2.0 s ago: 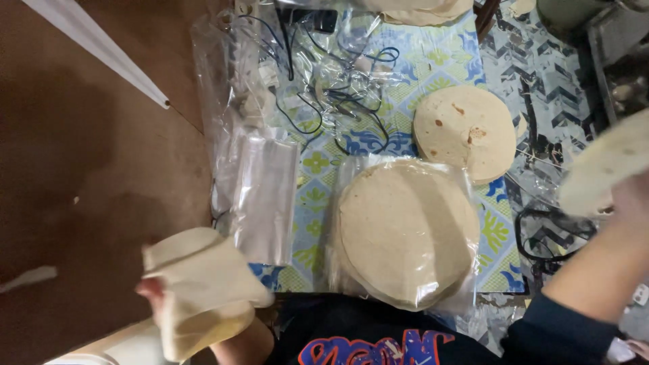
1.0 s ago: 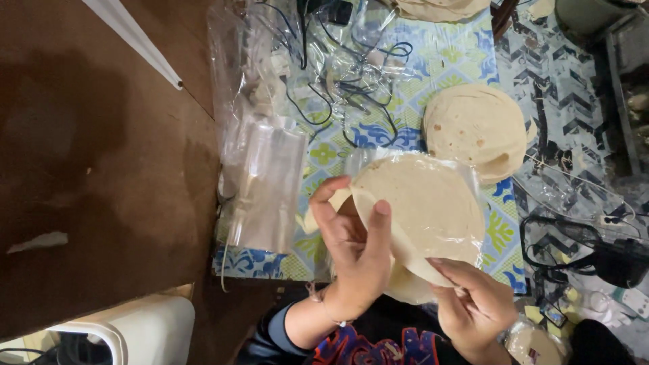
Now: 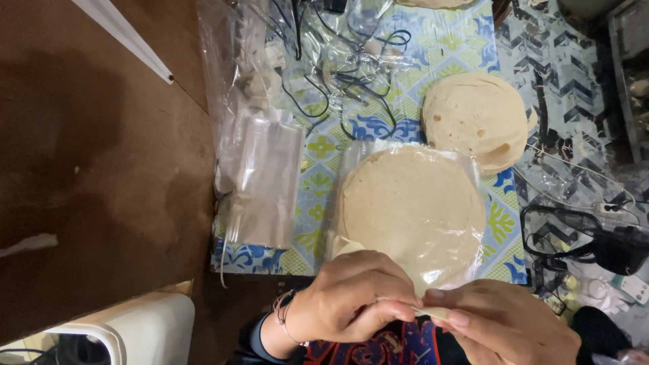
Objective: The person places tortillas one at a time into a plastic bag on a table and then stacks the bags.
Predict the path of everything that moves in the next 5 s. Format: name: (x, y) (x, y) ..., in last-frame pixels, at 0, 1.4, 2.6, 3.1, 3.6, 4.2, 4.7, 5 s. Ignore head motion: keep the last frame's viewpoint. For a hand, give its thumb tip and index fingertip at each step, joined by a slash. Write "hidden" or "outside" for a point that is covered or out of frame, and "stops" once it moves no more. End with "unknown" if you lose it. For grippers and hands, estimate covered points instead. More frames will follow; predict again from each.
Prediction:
plain pale tortilla: (424, 309) (453, 272) (414, 221) (413, 217) (409, 221) stops
clear plastic bag: hidden hidden hidden hidden (259, 177) (259, 182) (257, 186) (243, 163)
left hand: (411, 315)/(405, 299) (389, 288)/(397, 263) (358, 203)/(345, 183) (349, 233)/(338, 209) (266, 199)/(260, 191) (244, 179)/(242, 174) (213, 149)/(212, 141) (185, 140)/(186, 136)
right hand: (444, 321)/(455, 305) (550, 275)/(565, 272) (476, 211)/(485, 207) (460, 235)/(485, 213) (495, 227)/(511, 217) (488, 226)/(502, 213) (480, 225)/(496, 208) (476, 226)/(491, 208)

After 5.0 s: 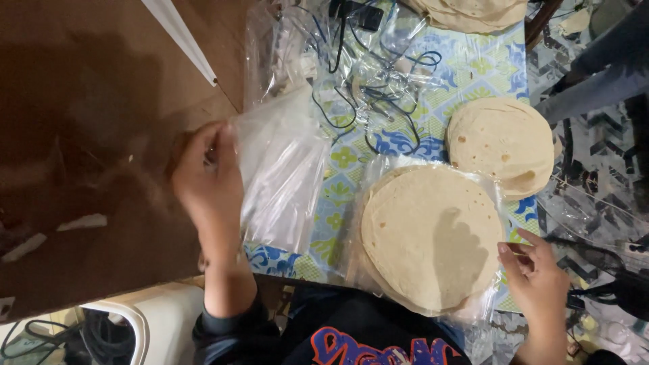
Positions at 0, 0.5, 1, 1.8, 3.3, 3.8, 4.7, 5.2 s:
clear plastic bag: (282, 162) (448, 231) (415, 224) (427, 225) (501, 221) (453, 241) (462, 215) (462, 215)
left hand: (233, 135)/(234, 132) (352, 202)/(359, 204) (341, 198)/(331, 194) (424, 245)/(424, 226) (421, 233)/(404, 187) (377, 234)/(359, 199) (374, 240)/(365, 206) (392, 218)/(370, 187)
right hand: (500, 249)/(517, 233) (455, 277)/(437, 255) (468, 265)/(462, 257) (442, 255)/(448, 261) (576, 301)/(560, 303) (499, 286)/(493, 284) (518, 274)/(526, 266) (483, 218)/(507, 206)

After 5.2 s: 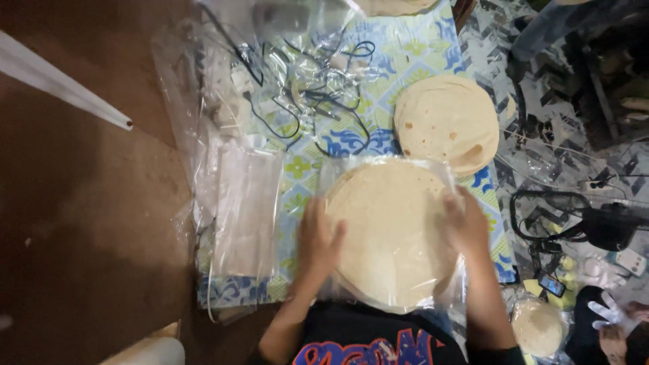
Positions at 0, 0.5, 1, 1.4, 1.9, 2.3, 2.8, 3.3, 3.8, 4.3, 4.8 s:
tortilla with a few brown spots: (446, 125) (458, 116) (447, 295) (399, 279) (393, 230) stops
clear plastic bag: hidden hidden hidden hidden hidden (244, 213) (244, 209) (386, 228) (411, 226) (403, 226) (396, 231)
left hand: (348, 223)/(321, 195) (292, 227)/(285, 210) (406, 287)/(405, 248) (365, 247)/(378, 246) (338, 229)/(328, 212) (335, 253)/(324, 228) (271, 229)/(263, 221) (415, 291)/(401, 244) (353, 234)/(354, 235) (340, 236)/(342, 238) (328, 259)/(325, 250)
right hand: (439, 200)/(460, 182) (499, 119)/(501, 108) (474, 258)/(462, 251) (453, 289)/(442, 266) (447, 225)/(458, 214) (440, 251)/(467, 214) (468, 252)/(516, 221) (430, 269)/(429, 241) (493, 244)/(500, 257) (468, 235)/(470, 223) (457, 252)/(474, 217)

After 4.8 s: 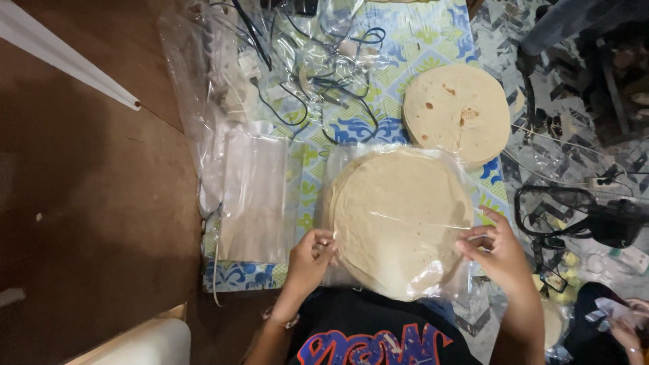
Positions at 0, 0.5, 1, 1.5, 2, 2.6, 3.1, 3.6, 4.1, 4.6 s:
left hand: (334, 245)/(332, 237) (335, 269)/(324, 240) (390, 237)/(382, 206) (332, 282)/(304, 229) (295, 255)/(292, 243) (293, 253)/(293, 244) (294, 250)/(294, 243) (294, 250)/(294, 243) (290, 228)/(292, 223) (327, 72)/(331, 64)
right hand: (462, 243)/(480, 210) (471, 262)/(488, 227) (426, 220)/(440, 190) (461, 140)/(470, 125) (401, 111)/(413, 90) (399, 103)/(404, 88) (405, 103)/(408, 94) (396, 118)/(403, 104) (414, 128)/(413, 102) (424, 155)/(430, 135)

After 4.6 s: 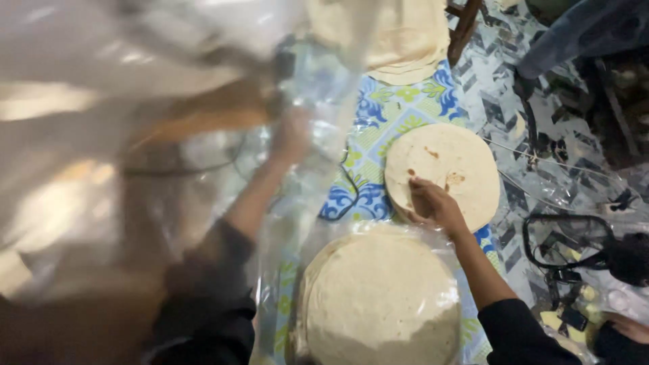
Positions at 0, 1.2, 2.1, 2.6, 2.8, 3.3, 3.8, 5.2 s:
black smartphone: hidden (272, 107) (284, 115) (276, 117) stops
left hand: (305, 126)/(309, 117) (280, 139)/(277, 134) (294, 151)/(289, 130) (293, 152)/(288, 140) (287, 189)/(284, 179) (265, 287)/(268, 273) (282, 292)/(287, 281) (263, 291)/(270, 282)
right hand: (410, 213)/(415, 192) (422, 213)/(425, 208) (428, 205)/(427, 196) (425, 207)/(426, 197) (422, 208)/(426, 193) (451, 227)/(437, 214) (444, 196)/(447, 192) unknown

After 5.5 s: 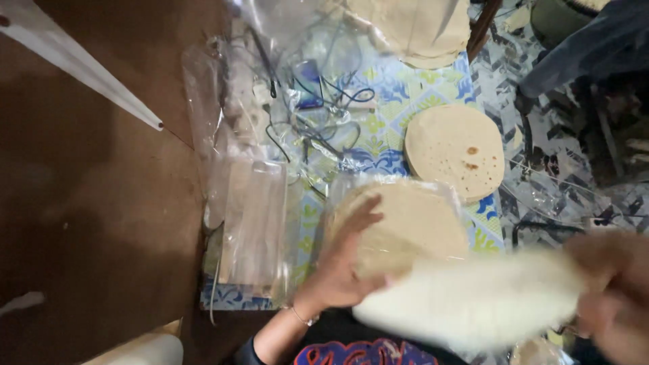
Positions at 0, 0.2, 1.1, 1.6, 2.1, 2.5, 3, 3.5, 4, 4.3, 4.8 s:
torn tortilla with brown spots: (472, 302) outside (392, 276) (399, 277) stops
clear plastic bag: hidden hidden hidden (255, 228) (249, 232) (348, 252) (371, 276) (376, 278) (395, 268) (413, 271) (430, 285)
clear plastic bag: hidden hidden hidden hidden hidden hidden hidden (323, 300) (287, 280) (233, 237) (219, 255)
left hand: (387, 272)/(380, 224) outside (350, 302)/(356, 299) (271, 248)/(263, 235) (216, 227)/(219, 219) (284, 277)/(281, 270) (317, 270)/(292, 249) (354, 285)/(356, 277) (258, 252)/(262, 241) (221, 231)/(219, 219) (323, 258)/(321, 229)
right hand: (611, 289)/(616, 274) outside/(530, 351) (450, 316)/(446, 305) (445, 315)/(443, 294) (443, 309)/(442, 290) (373, 296)/(353, 270) (401, 272)/(409, 284) (392, 286)/(390, 280) (449, 262)/(456, 276) (486, 269)/(478, 277) (504, 299)/(486, 307)

